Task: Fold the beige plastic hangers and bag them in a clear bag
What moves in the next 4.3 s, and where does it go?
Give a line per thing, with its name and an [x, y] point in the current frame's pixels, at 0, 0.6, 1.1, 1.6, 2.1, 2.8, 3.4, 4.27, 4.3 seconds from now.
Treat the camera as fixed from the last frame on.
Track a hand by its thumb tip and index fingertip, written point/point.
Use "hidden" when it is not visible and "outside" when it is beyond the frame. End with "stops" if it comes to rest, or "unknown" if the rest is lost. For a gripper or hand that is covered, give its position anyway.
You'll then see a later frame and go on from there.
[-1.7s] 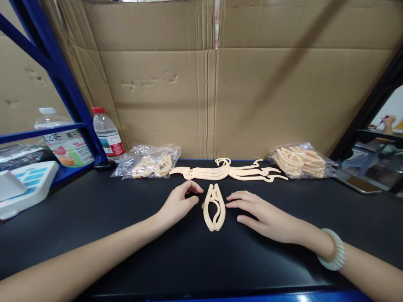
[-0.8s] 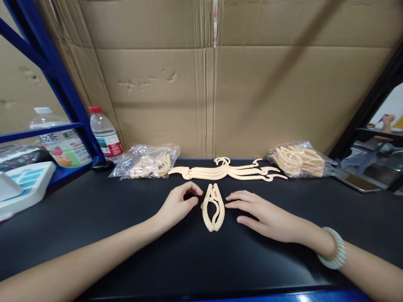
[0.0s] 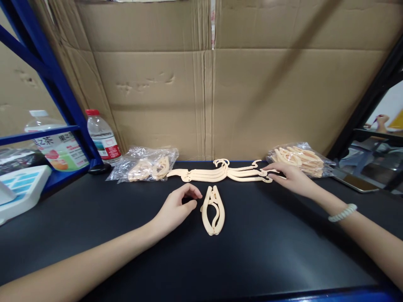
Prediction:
beige folding plastic hanger: [226, 176] [227, 177] [228, 172] [234, 159] [222, 171] [220, 169] [219, 170] [234, 215] [233, 215]
left hand: [195, 202]/[200, 198] [195, 202]/[200, 198] [194, 202]/[200, 198] [192, 192]/[191, 183] [200, 192]/[199, 175] [201, 189]/[203, 183] [200, 189]/[202, 182] [216, 198]/[214, 195] [217, 199]/[214, 196]
right hand: [267, 174]/[261, 172] [257, 182]/[255, 180] [260, 176]/[260, 179] [264, 171]/[262, 169] [257, 179]/[254, 177] [262, 178]/[257, 176] [259, 178]/[255, 166] [249, 192]/[249, 192] [248, 197]/[247, 196]

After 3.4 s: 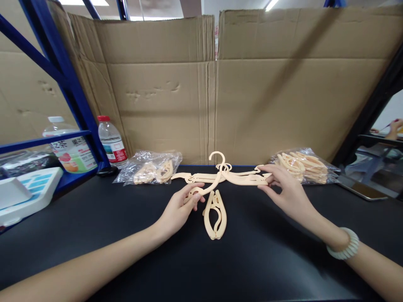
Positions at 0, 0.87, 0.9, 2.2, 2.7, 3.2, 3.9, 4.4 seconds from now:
beige folding plastic hanger: [215, 215] [215, 215] [215, 215] [215, 215] [213, 208] [207, 204] stops
beige folding plastic hanger: [222, 175] [235, 219] [233, 219] [238, 207] [234, 209] [227, 206] stops
left hand: [203, 193]/[205, 186] [218, 203]/[216, 199] [219, 203]/[217, 200] [216, 216]/[220, 201] [216, 230]/[224, 221] [209, 222]/[216, 215] [201, 208]/[209, 193] [207, 222]/[213, 199]
right hand: [261, 183]/[257, 171] [250, 197]/[251, 197] [249, 202]/[248, 201] [247, 216]/[232, 202] [242, 231]/[230, 205] [231, 227]/[223, 199] [245, 229]/[232, 206] [241, 221]/[230, 207]

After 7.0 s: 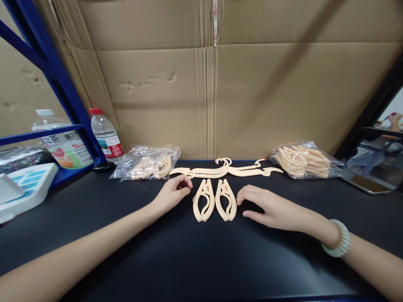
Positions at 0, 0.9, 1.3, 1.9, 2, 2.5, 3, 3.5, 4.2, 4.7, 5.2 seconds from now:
beige folding plastic hanger: [227, 171] [227, 171] [227, 171] [227, 171] [228, 171] [230, 167] [239, 155] [224, 167] [224, 166] [223, 164] [231, 191]
left hand: [190, 190]/[191, 189] [191, 191]/[192, 191] [191, 191]/[192, 191] [191, 191]/[193, 191] [191, 191]/[193, 191] [192, 190]/[193, 190] [189, 182]/[188, 171] [196, 187]/[199, 169] [196, 183]/[198, 176] [196, 183]/[198, 175] [200, 182]/[195, 187]
right hand: [246, 214]/[239, 209] [246, 211]/[247, 212] [248, 209]/[248, 209] [261, 180]/[254, 171] [259, 180]/[253, 174] [257, 178]/[259, 179] [262, 171]/[262, 170] [256, 180]/[253, 179] [265, 171]/[263, 169] [263, 172]/[257, 159] [260, 170]/[256, 165]

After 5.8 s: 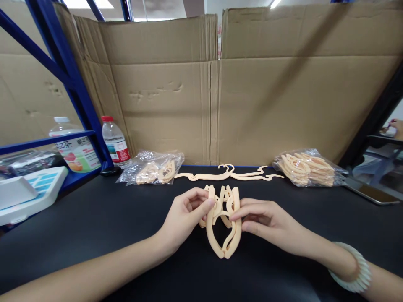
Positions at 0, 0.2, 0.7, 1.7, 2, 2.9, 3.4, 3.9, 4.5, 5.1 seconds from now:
beige folding plastic hanger: [224, 224] [226, 219] [227, 217] [229, 224] [240, 210] [246, 207] stops
left hand: [216, 199]/[211, 202] [217, 203]/[212, 198] [220, 209]/[220, 196] [222, 214]/[222, 203] [217, 211]/[222, 203] [224, 247]/[230, 211] [224, 246]/[230, 211] [211, 215]/[216, 193] [205, 218]/[214, 191] [196, 206]/[200, 192]
right hand: [241, 225]/[231, 223] [242, 223]/[227, 214] [242, 225]/[226, 211] [245, 229]/[228, 219] [250, 208]/[235, 199] [246, 226]/[238, 199] [246, 225]/[239, 200] [247, 228]/[240, 197] [245, 226]/[238, 197] [252, 204]/[244, 193]

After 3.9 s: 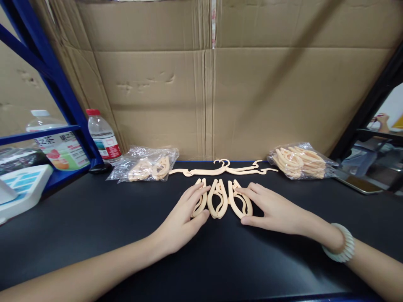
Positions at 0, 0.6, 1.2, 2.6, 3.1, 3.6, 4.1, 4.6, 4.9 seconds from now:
left hand: [206, 211]/[211, 188] [200, 214]/[210, 186] [192, 202]/[195, 188] [187, 191]/[187, 182] [188, 192]/[188, 183] stops
right hand: [242, 221]/[235, 191] [240, 219]/[234, 191] [247, 197]/[240, 188] [250, 196]/[241, 189] [250, 196]/[241, 190] [251, 196]/[241, 190] [251, 196]/[241, 190] [251, 196]/[241, 190] [252, 190]/[244, 186]

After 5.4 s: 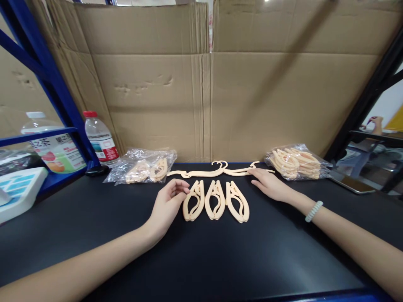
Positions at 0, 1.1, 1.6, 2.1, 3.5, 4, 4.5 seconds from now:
beige folding plastic hanger: [224, 170] [231, 162] [226, 163] [221, 166] [226, 184] [222, 215] [221, 208]
left hand: [188, 194]/[188, 188] [187, 193]/[187, 185] [188, 186]/[184, 172] [194, 186]/[193, 179] [193, 185]/[188, 190] [211, 199]/[205, 207] [211, 203]/[208, 198]
right hand: [253, 180]/[246, 172] [256, 174]/[258, 175] [256, 176]/[252, 173] [254, 180]/[248, 178] [257, 175]/[249, 168] [240, 204]/[242, 201] [238, 227]/[221, 208]

